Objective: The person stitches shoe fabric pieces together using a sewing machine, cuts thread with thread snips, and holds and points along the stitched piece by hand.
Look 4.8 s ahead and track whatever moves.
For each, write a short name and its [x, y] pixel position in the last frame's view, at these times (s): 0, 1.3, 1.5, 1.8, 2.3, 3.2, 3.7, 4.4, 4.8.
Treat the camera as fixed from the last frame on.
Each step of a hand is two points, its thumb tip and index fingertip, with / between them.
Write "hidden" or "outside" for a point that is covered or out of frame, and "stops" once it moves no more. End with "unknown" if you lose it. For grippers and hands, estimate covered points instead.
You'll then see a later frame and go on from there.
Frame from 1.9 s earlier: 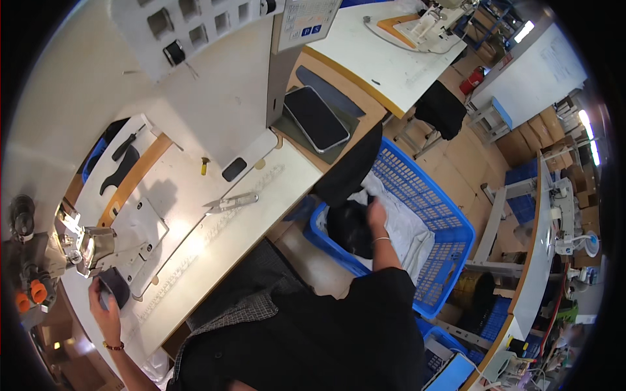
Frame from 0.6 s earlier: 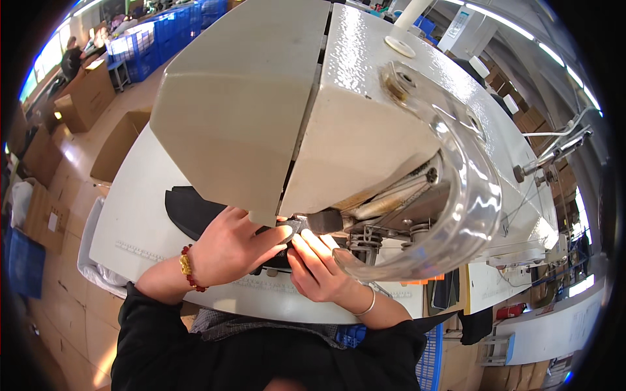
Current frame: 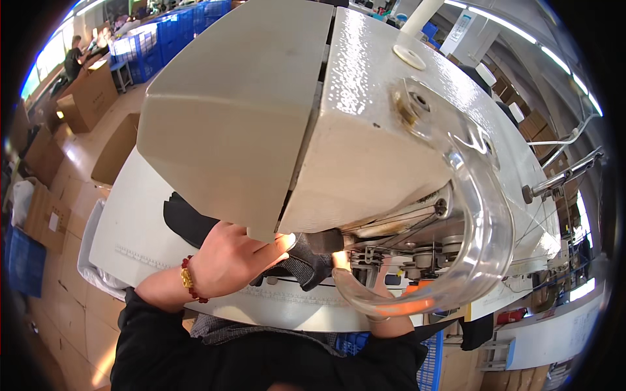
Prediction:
curved black leather piece with white backing: [292, 250] [272, 258] [277, 260] [281, 245] [289, 242] [259, 287] [267, 286] [275, 268] [272, 258]
black shoe upper: [310, 269] [289, 270] [295, 265] [294, 270] [303, 277] [293, 275] [304, 261] [306, 254] [303, 253]
left hand: [276, 256]/[284, 242] [250, 266]/[274, 252] [261, 268]/[275, 245] [277, 272]/[289, 247] [301, 262]/[298, 237] [261, 276]/[277, 270] [266, 281]/[276, 276] [271, 251]/[279, 245] [272, 258]/[278, 244]
right hand: [325, 270]/[321, 252] [312, 265]/[302, 255] [314, 262]/[304, 246] [297, 274]/[289, 268] [296, 263]/[301, 282] [292, 274]/[290, 257] [286, 286]/[298, 290] [309, 265]/[306, 267] [301, 273]/[314, 278]

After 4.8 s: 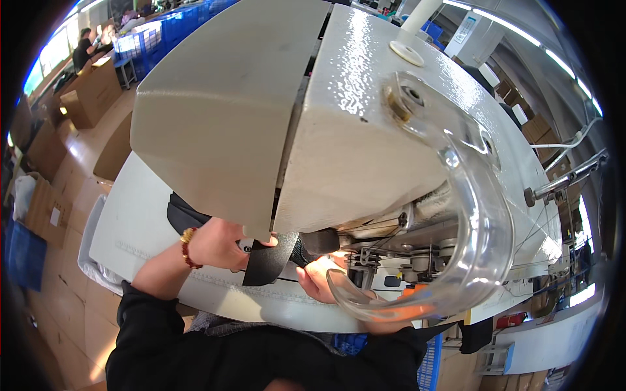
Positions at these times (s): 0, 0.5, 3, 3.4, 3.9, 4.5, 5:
curved black leather piece with white backing: [271, 257] [276, 254] [251, 232] [272, 235] [271, 270] [275, 259] [277, 263]
black shoe upper: [302, 252] [299, 256] [303, 236] [303, 236] [309, 249] [313, 252] [315, 250]
metal thread snips: [378, 300] [378, 300] [378, 300] [378, 300] [378, 300] [372, 288] [308, 288]
left hand: [270, 257]/[277, 243] [276, 242]/[278, 237] [265, 226]/[266, 213] [285, 238]/[284, 225] [262, 281]/[271, 280] [283, 279]/[287, 269] [284, 284]/[288, 275]
right hand: [300, 273]/[312, 278] [320, 249]/[300, 253] unknown

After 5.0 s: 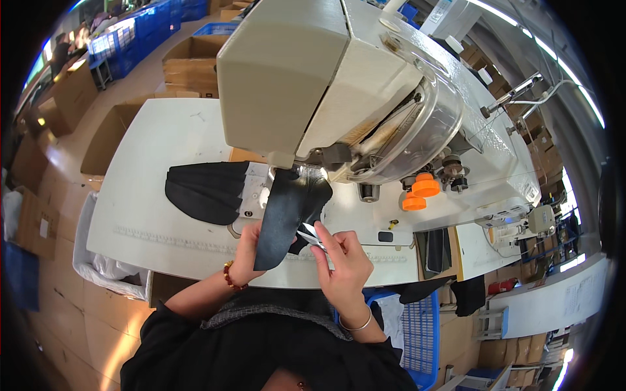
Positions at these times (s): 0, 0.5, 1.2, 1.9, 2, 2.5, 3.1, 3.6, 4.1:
curved black leather piece with white backing: [279, 221] [278, 223] [273, 224] [269, 237] [269, 235] [267, 237] [267, 240] [253, 250] [255, 245]
black shoe upper: [312, 208] [310, 208] [301, 221] [301, 224] [301, 222] [293, 235] [295, 231] [308, 204] [311, 199]
metal thread snips: [313, 237] [311, 216] [312, 198] [306, 218] [306, 216] [307, 205] [304, 194] [296, 217] [299, 213]
left hand: [287, 241]/[290, 231] [264, 228]/[289, 229] [279, 210]/[292, 212] [270, 226]/[284, 231] [269, 225]/[285, 229] [273, 233]/[282, 229] [283, 223]/[285, 212] [276, 228]/[281, 220] [281, 211]/[292, 202]
right hand: [313, 247]/[318, 224] [306, 229]/[317, 207] [307, 207]/[314, 184] [301, 229]/[310, 206] [301, 227]/[309, 204] [302, 219]/[311, 198] [301, 204]/[306, 180] [291, 229]/[298, 199] [303, 227]/[300, 199]

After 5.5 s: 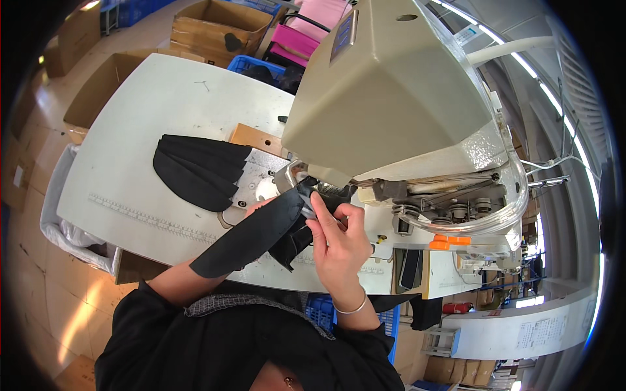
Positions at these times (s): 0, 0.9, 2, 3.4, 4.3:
curved black leather piece with white backing: [250, 236] [244, 216] [272, 216] [135, 329] [136, 334]
metal thread snips: [309, 206] [312, 188] [310, 192] [159, 305] [158, 292]
left hand: [284, 206]/[297, 198] [284, 217]/[283, 199] [260, 237]/[275, 193] [133, 309]/[124, 287] [137, 316]/[133, 298]
right hand: [308, 219]/[315, 195] [304, 203]/[304, 175] [305, 205]/[322, 202] [155, 306]/[141, 282] [157, 300]/[145, 277]

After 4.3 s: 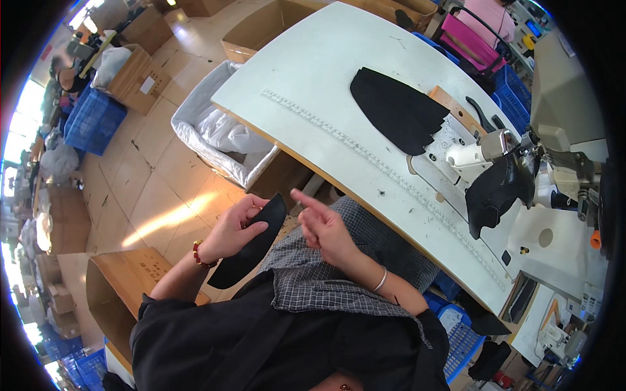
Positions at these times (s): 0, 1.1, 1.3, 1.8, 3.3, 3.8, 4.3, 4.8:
curved black leather piece with white backing: [251, 242] [256, 235] [262, 234] [267, 234] [271, 219] [266, 209] stops
metal thread snips: [304, 210] [297, 221] [305, 203] [304, 203] [303, 201] [295, 209] [290, 216] [287, 216]
left hand: [265, 225]/[271, 206] [268, 216]/[271, 195] [269, 210]/[268, 189] [269, 205]/[265, 185] [266, 192]/[257, 172] [257, 181]/[247, 164] stops

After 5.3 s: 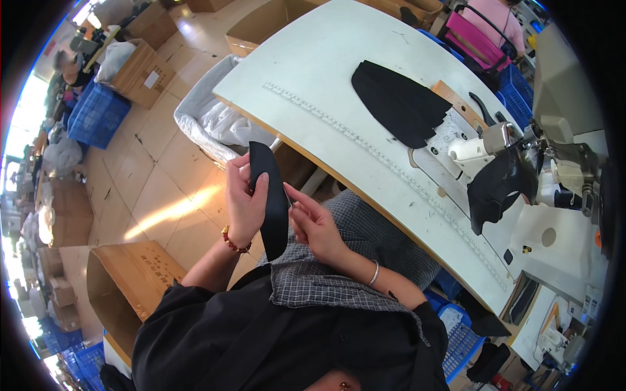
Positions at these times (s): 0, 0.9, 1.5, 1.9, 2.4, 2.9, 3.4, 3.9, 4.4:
curved black leather piece with white backing: [271, 199] [237, 166] [246, 174] [251, 177] [239, 170] [255, 181] [268, 197] [325, 183] [392, 96]
metal thread snips: [291, 205] [294, 212] [288, 212] [292, 213] [290, 227] [291, 211] [297, 202] [353, 229] [458, 226]
left hand: [264, 174]/[252, 156] [252, 189]/[256, 188] [255, 205]/[257, 206] [256, 211]/[260, 214] [254, 203]/[257, 203] [259, 214]/[263, 217] [267, 232]/[262, 239] [319, 184]/[322, 168] [368, 106]/[388, 94]
right hand: [292, 209]/[289, 181] [297, 213]/[288, 187] [289, 217]/[278, 193] [292, 213]/[282, 190] [291, 217]/[281, 193] [296, 212]/[287, 188] [296, 208]/[287, 185] [339, 220]/[346, 188] [454, 249]/[462, 229]

